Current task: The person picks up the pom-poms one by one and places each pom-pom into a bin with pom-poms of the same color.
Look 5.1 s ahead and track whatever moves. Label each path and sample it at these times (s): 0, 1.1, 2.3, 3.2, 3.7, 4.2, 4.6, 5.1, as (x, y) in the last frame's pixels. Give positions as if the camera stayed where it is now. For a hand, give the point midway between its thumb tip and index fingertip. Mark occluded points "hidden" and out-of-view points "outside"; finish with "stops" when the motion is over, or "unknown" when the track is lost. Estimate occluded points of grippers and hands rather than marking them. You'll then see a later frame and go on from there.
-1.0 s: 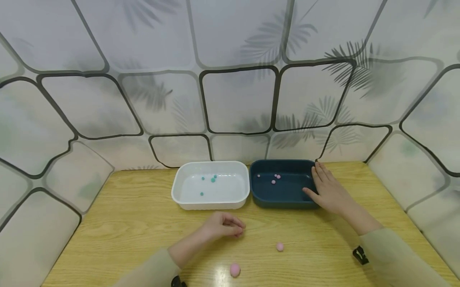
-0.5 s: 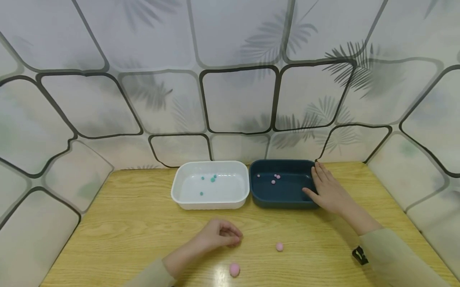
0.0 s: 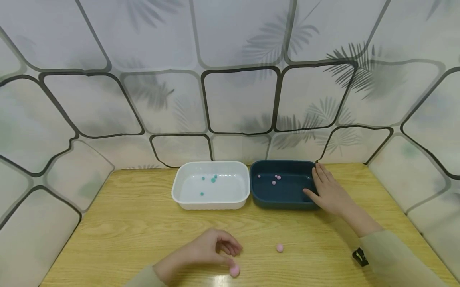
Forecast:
large pink pom-pom: (235, 271) (238, 266) (248, 238) (255, 194) (255, 180) (256, 171) (259, 169) (259, 167)
left hand: (239, 257) (240, 268) (251, 240) (257, 197) (257, 181) (257, 173) (260, 170) (260, 168)

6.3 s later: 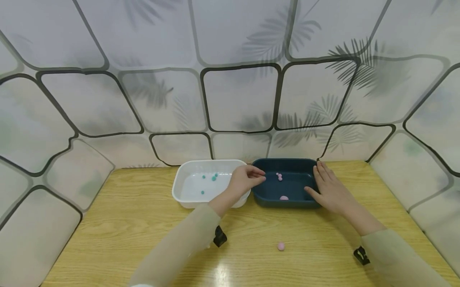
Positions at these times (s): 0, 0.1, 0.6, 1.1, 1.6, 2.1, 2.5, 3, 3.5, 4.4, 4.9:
medium pink pom-pom: (281, 246) (281, 246) (281, 246) (281, 246) (281, 246) (282, 246) (284, 249) (283, 243) (284, 236) (282, 197) (274, 188)
left hand: (264, 177) (266, 179) (274, 200) (281, 219) (284, 235) (284, 245) (285, 251) (285, 244) (286, 235) (284, 198) (275, 188)

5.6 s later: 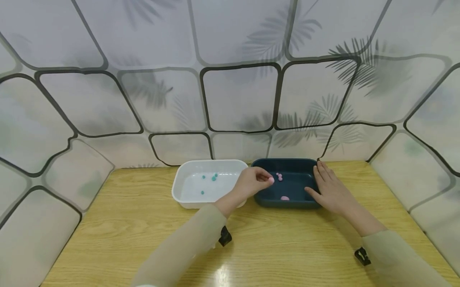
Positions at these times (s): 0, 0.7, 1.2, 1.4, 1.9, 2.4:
medium pink pom-pom: (271, 180) (270, 175) (268, 195) (268, 195) hidden hidden
left hand: (272, 180) (271, 174) (269, 172) (269, 172) (265, 175) (257, 178)

